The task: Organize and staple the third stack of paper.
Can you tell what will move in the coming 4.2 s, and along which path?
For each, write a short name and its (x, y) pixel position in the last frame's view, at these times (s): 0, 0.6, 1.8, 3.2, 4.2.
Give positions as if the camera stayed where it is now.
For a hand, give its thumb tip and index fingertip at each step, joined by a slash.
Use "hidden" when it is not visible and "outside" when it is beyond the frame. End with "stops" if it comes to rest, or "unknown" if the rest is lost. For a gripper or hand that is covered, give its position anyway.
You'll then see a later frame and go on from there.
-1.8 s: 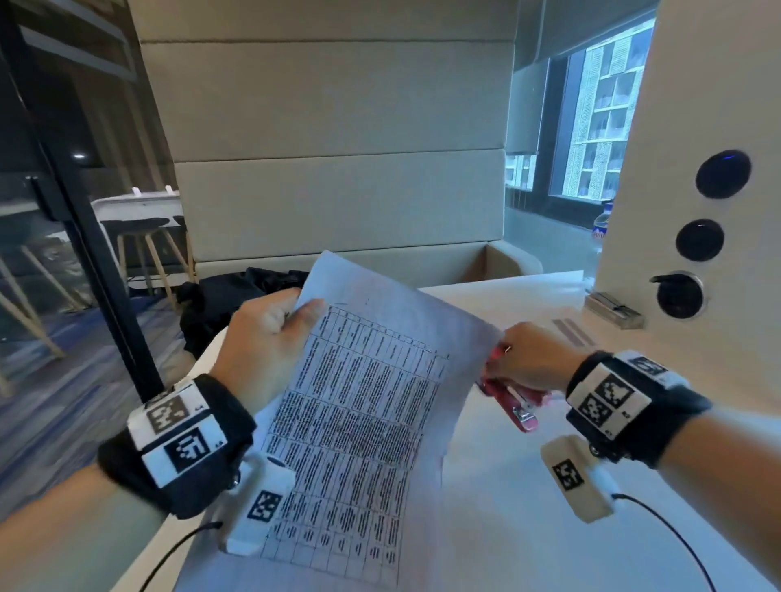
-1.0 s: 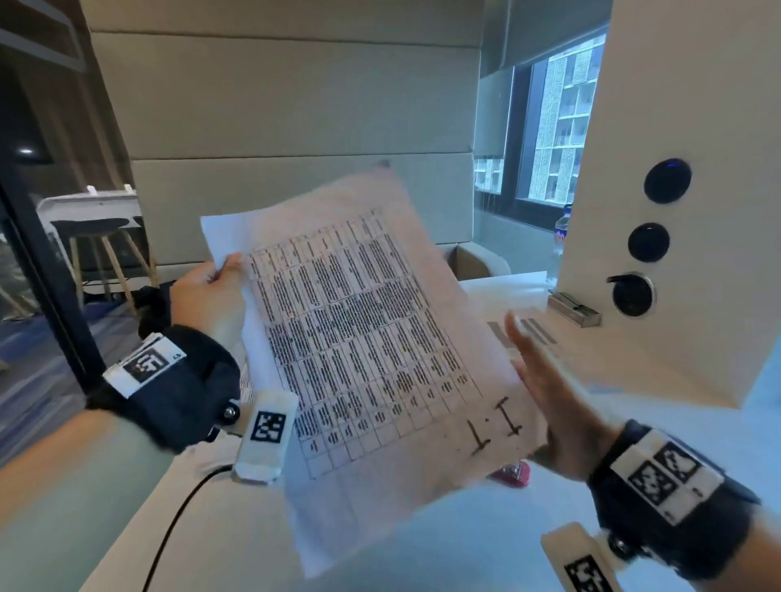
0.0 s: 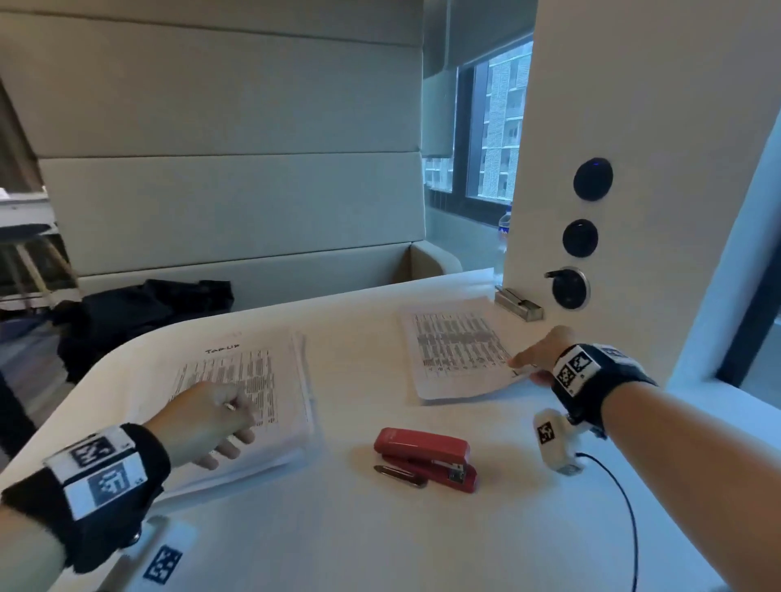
printed paper stack marked "I.T": (461, 347) (407, 391) stops
printed paper stack titled "Task List": (232, 393) (177, 418) (162, 409) (206, 375) (182, 357)
left hand: (257, 413)/(255, 421) (208, 468)/(170, 455) (164, 393)/(138, 404) (163, 373)/(113, 397) (69, 295)/(78, 307)
right hand: (510, 367)/(530, 369) (274, 456)/(269, 399) (269, 490)/(270, 458) (325, 280)/(327, 280) (335, 311)/(334, 307)

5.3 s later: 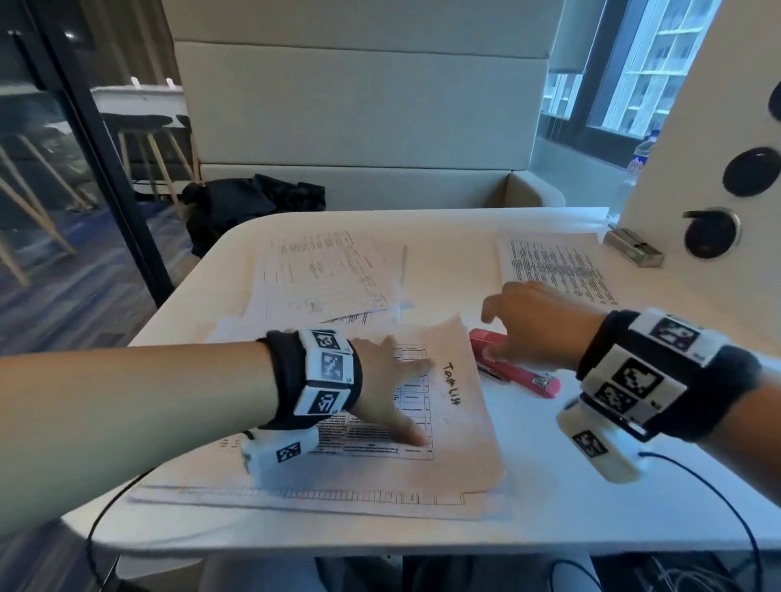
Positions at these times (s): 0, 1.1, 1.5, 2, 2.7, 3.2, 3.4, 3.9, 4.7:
red stapler: (512, 366) (453, 388) (461, 387) (464, 391) (438, 395) (430, 404) (440, 400) (443, 400) (431, 430)
left hand: (432, 443)/(434, 357) (423, 445)/(438, 354) (421, 449)/(436, 350) (422, 451)/(434, 351) (424, 452)/(439, 356) (430, 447)/(441, 381) (426, 458)/(441, 370) (427, 457)/(442, 372) (430, 460)/(439, 387)
right hand: (481, 343)/(489, 324) (446, 406)/(450, 381) (463, 400)/(460, 384) (460, 409)/(461, 390) (432, 414)/(408, 381) (436, 421)/(421, 391) (435, 421)/(403, 387) (434, 421)/(400, 385) (426, 383)/(431, 405)

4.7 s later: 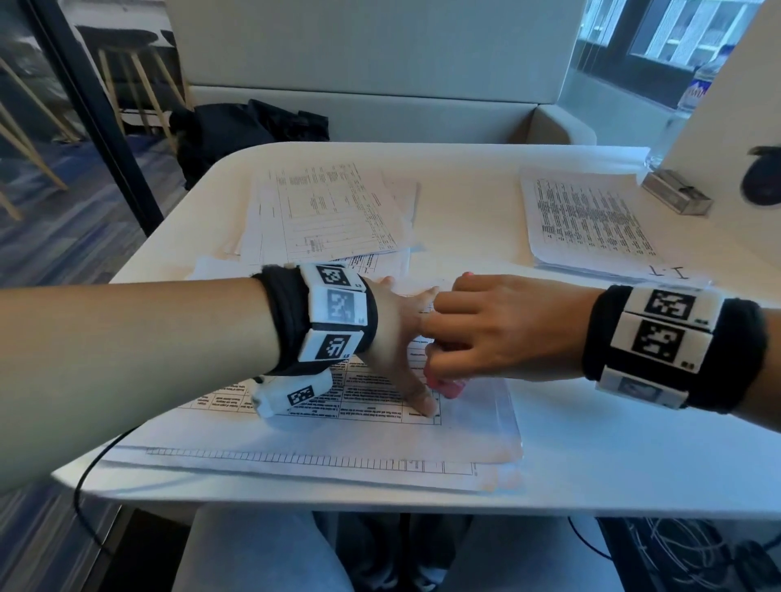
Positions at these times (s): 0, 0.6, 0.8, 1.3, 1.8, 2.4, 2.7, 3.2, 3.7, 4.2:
red stapler: (447, 385) (462, 350) (491, 360) (510, 364) (480, 329) (475, 343) (475, 344) (476, 348) (476, 345) hidden
left hand: (445, 416)/(455, 338) (449, 418)/(454, 323) (448, 418)/(455, 323) (444, 422)/(467, 316) (424, 415)/(457, 304) (449, 377)/(452, 359) (458, 383)/(461, 380) (453, 375)/(444, 383) (448, 387)/(417, 381) unknown
right hand: (444, 333)/(448, 357) (449, 369)/(439, 345) (446, 368)/(442, 347) (446, 367)/(451, 347) (458, 359)/(479, 333) (461, 400)/(465, 336) (459, 404)/(463, 354) (461, 398)/(468, 339) (464, 398)/(473, 336) unknown

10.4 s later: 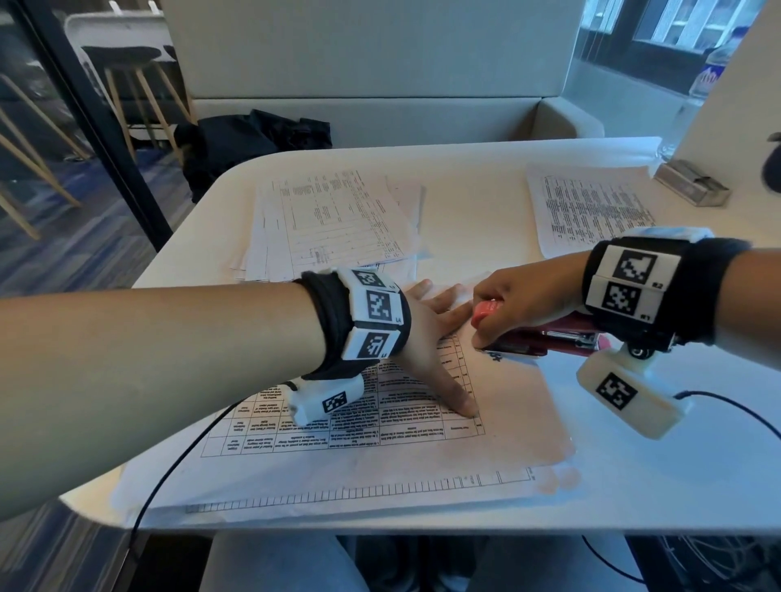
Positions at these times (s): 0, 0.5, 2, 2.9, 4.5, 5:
red stapler: (537, 336) (550, 337) (510, 336) hidden hidden hidden
left hand: (473, 410)/(474, 297) (469, 413)/(471, 296) (484, 347)/(487, 346) unknown
right hand: (469, 345)/(484, 332) (478, 339)/(493, 329) (498, 393)/(472, 340) unknown

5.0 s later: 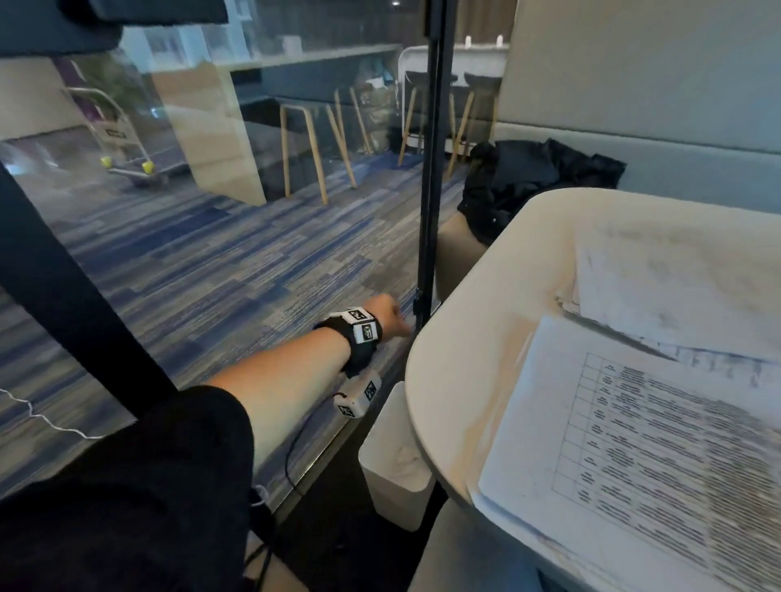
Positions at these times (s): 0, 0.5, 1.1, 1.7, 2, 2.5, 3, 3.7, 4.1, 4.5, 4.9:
printed paper stack titled "Task List": (677, 458) (677, 458) (603, 451) (669, 350) (773, 292) outside outside outside outside outside outside

